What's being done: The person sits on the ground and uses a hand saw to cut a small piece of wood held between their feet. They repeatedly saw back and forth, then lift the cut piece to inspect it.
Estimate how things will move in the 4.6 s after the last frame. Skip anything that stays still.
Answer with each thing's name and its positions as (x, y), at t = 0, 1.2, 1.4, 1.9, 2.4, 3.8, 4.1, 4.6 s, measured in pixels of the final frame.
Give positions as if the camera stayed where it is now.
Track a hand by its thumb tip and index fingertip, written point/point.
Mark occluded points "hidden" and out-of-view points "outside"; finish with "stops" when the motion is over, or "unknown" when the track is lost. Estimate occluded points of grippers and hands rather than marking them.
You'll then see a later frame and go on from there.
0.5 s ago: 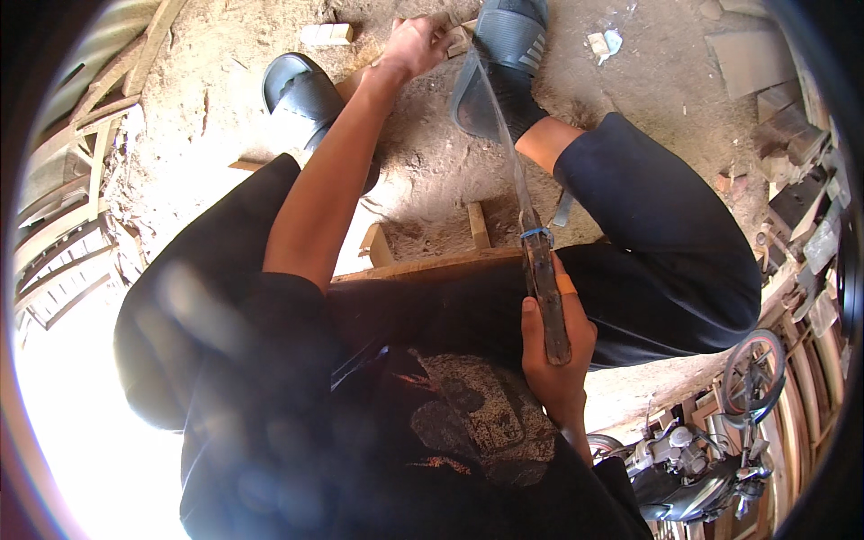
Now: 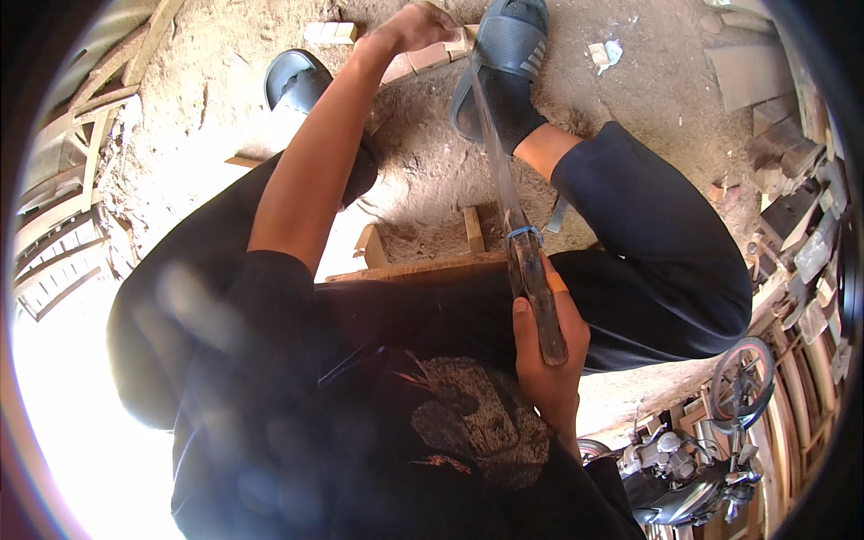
hand saw with dark handle: (514, 223) (517, 212) (525, 247) (509, 206) (512, 209) (511, 239) (523, 242) (668, 165)
small pale wood piece: (445, 19) (454, 35) (455, 42) (455, 38) (453, 34) (451, 38) (457, 33) outside
left hand: (449, 34)/(450, 32) (451, 42)/(450, 34) (453, 44)/(455, 38) (457, 44)/(462, 37) (457, 46)/(453, 37) (457, 35)/(449, 32) (452, 34)/(441, 29) (455, 29)/(432, 2)
right hand: (521, 304)/(544, 255) (523, 302)/(544, 254) (522, 312)/(543, 265) (514, 291)/(537, 243) (520, 296)/(540, 250) (515, 308)/(533, 262) (530, 324)/(547, 281) (679, 250)/(677, 222)

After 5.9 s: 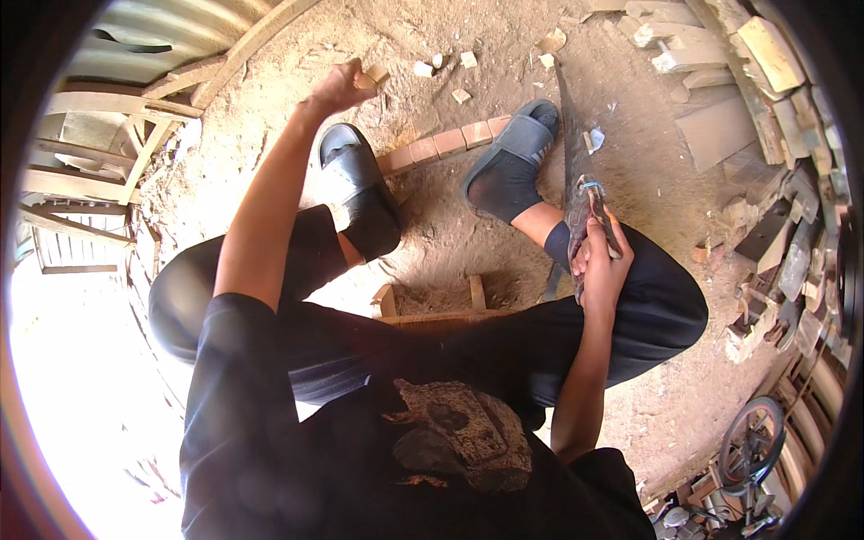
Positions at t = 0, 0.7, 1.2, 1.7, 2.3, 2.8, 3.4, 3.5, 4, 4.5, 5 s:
hand saw with dark handle: (582, 182) (582, 193) (380, 234) (328, 234) (344, 259) (374, 232) (338, 258) (342, 260) (343, 264) (357, 259) (351, 273)
pale notched wooden block: (369, 77) (237, 38) (193, 75) (228, 151) (254, 202) (252, 232) (253, 239) (255, 241) (258, 247) (286, 246) (287, 292)
left hand: (373, 88)/(359, 77) (262, 53)/outside (250, 102)/(218, 33) (234, 187)/(231, 131) (252, 231)/(252, 194) (255, 259)/(244, 223) (250, 271)/(245, 233) (250, 273)/(245, 235) (253, 277)/(244, 243) (266, 285)/(270, 250) (266, 312)/(276, 272)
right hand: (591, 220)/(592, 205) (588, 224)/(585, 208) (398, 306)/(412, 257) (357, 312)/(363, 258) (372, 314)/(371, 268) (396, 287)/(400, 249) (378, 316)/(373, 274) (378, 318)/(375, 278) (378, 318)/(376, 280) (382, 313)/(382, 277) (372, 304)/(372, 264)

